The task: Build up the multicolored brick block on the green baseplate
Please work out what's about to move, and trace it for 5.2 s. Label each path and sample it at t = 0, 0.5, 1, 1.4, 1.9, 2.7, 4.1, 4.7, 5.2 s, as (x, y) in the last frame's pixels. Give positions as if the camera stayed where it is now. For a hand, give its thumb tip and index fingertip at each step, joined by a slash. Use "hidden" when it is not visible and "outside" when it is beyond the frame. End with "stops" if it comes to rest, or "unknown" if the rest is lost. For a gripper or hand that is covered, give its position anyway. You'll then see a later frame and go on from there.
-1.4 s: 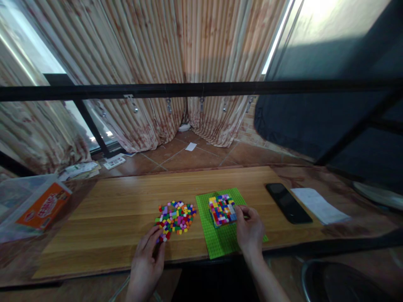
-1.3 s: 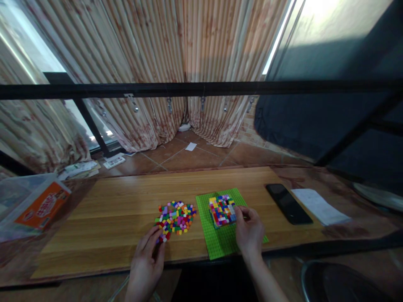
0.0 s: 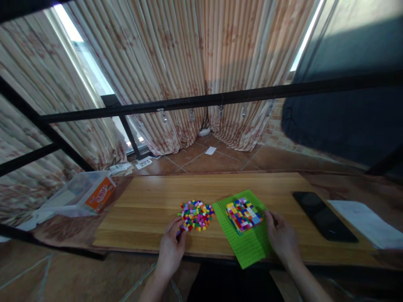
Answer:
left hand: (184, 230)/(186, 222) (177, 231)/(179, 219) (179, 230)/(183, 225) (182, 225)/(186, 218) (225, 216)/(230, 215) (253, 206)/(252, 209) (247, 199)/(252, 195) (254, 207)/(256, 208) (256, 209)/(259, 210)
right hand: (265, 213)/(263, 215) (263, 213)/(262, 212) (264, 215)/(262, 213) (264, 214)/(261, 213) (264, 213)/(259, 211) (265, 212)/(259, 210) (265, 212)/(259, 211) (263, 212)/(257, 211) (262, 207)/(258, 207)

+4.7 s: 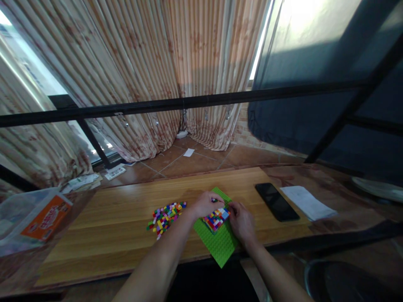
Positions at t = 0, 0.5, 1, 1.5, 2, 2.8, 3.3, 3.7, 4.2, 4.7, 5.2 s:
green baseplate with multicolored brick block: (218, 224) (222, 228) (223, 231) (217, 226) (213, 224) stops
left hand: (223, 205)/(225, 205) (225, 207)/(227, 207) (218, 209)/(220, 205) (182, 246)/(190, 236) (177, 238)/(184, 232) stops
right hand: (231, 208)/(227, 208) (231, 204)/(228, 204) (224, 200)/(223, 201) (214, 197)/(215, 200) (209, 213)/(207, 211) (183, 245)/(179, 245) (225, 213)/(221, 212) (219, 205)/(212, 199) (216, 205)/(207, 202) (212, 205)/(204, 204) (218, 207)/(213, 198)

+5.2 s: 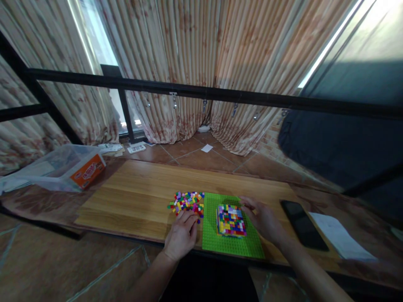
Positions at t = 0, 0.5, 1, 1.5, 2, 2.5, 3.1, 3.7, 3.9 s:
small lilac brick: hidden hidden hidden hidden hidden (200, 216) (234, 212) stops
right hand: (243, 208)/(237, 198) (209, 195)/(204, 193) (204, 198)/(203, 196) (199, 216)/(196, 215) (196, 218)/(191, 220) (202, 217)/(198, 220) (239, 211)/(235, 213) (236, 210)/(233, 210) (237, 209)/(235, 209)

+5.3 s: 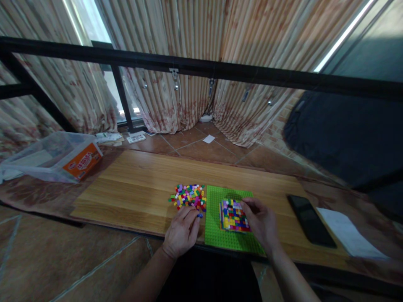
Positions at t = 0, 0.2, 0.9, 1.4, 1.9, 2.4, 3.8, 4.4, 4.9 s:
pile of loose multicolored bricks: (189, 197) (189, 197) (189, 197) (189, 197) (189, 197) (189, 197) (189, 197) (191, 201) (194, 210)
small blue brick: (200, 216) (200, 216) (200, 216) (204, 215) (252, 203) (246, 202) hidden hidden hidden
left hand: (199, 220)/(203, 216) (199, 220)/(203, 216) (197, 218)/(202, 212) (198, 220)/(201, 214) (199, 221)/(203, 217) (199, 221)/(204, 217) (198, 221)/(202, 215) (188, 195)/(185, 183) (192, 201)/(198, 190)
right hand: (242, 203)/(242, 202) (241, 203)/(241, 202) (208, 217)/(202, 212) (208, 216)/(202, 214) (255, 205)/(250, 205) (249, 203)/(242, 203) (229, 222)/(233, 201) (195, 190)/(197, 180) (196, 197)/(191, 191)

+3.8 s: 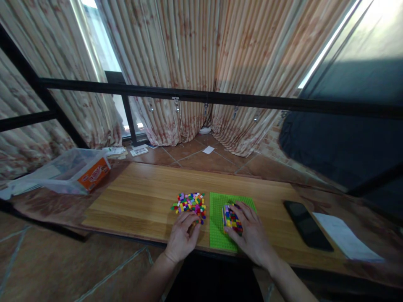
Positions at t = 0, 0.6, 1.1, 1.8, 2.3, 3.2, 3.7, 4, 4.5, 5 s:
pile of loose multicolored bricks: (190, 205) (192, 208) (195, 217) (198, 217) stops
small yellow brick: hidden hidden hidden hidden hidden (267, 226) (255, 206) (249, 205) (247, 204) (247, 200)
left hand: (199, 226)/(202, 220) (188, 203)/(186, 191) (192, 208)/(198, 198) (188, 206)/(193, 197) (188, 206)/(192, 198) (190, 204)/(191, 198) stops
right hand: (228, 227)/(230, 207) (195, 197)/(197, 189) (196, 205)/(192, 199) (216, 218)/(209, 212) (212, 208)/(209, 212) (271, 229)/(268, 226) (258, 208)/(252, 206) (252, 206)/(245, 206) (250, 206)/(246, 208) (248, 200)/(245, 199)

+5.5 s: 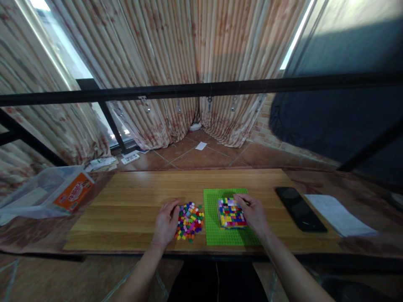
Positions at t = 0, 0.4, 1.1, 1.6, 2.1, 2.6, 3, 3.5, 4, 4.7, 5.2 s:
small pale pink brick: hidden hidden hidden hidden (191, 206) (191, 206) (224, 211) (242, 202) stops
right hand: (234, 197)/(232, 198) (246, 197)/(242, 194) (191, 243)/(189, 239) (195, 236)/(190, 229) (191, 216)/(185, 215) (192, 216)/(186, 212) (229, 215)/(226, 209) (244, 203)/(241, 201) stops

